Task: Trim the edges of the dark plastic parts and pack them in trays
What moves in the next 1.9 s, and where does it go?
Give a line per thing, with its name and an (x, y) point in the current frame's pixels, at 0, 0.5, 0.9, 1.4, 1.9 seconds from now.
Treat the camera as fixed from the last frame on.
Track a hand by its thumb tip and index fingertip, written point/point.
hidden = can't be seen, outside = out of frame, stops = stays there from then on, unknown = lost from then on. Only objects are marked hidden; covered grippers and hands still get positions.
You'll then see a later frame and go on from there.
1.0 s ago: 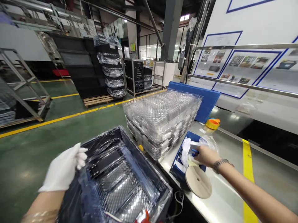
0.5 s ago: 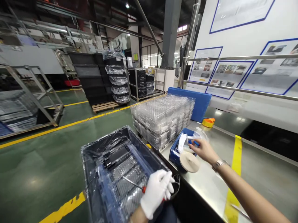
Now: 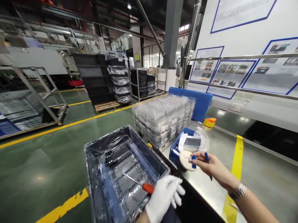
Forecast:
blue marker pen: (208, 165) (238, 198) outside outside outside
blue marker cap: (194, 162) (198, 209) outside outside outside
left hand: (179, 178)/(182, 185) (198, 211)/outside outside outside outside
right hand: (191, 156)/(192, 157) (220, 190)/(219, 183) outside outside outside

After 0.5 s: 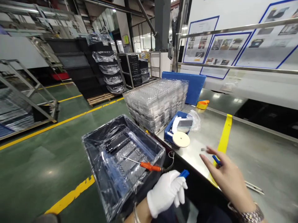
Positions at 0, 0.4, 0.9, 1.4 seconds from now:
blue marker pen: (218, 162) outside outside outside
blue marker cap: (184, 175) (186, 185) (207, 219) outside
left hand: (184, 176)/(184, 188) (187, 186)/(186, 199) outside outside
right hand: (203, 158)/(204, 154) outside/(270, 202) outside (229, 210)/outside

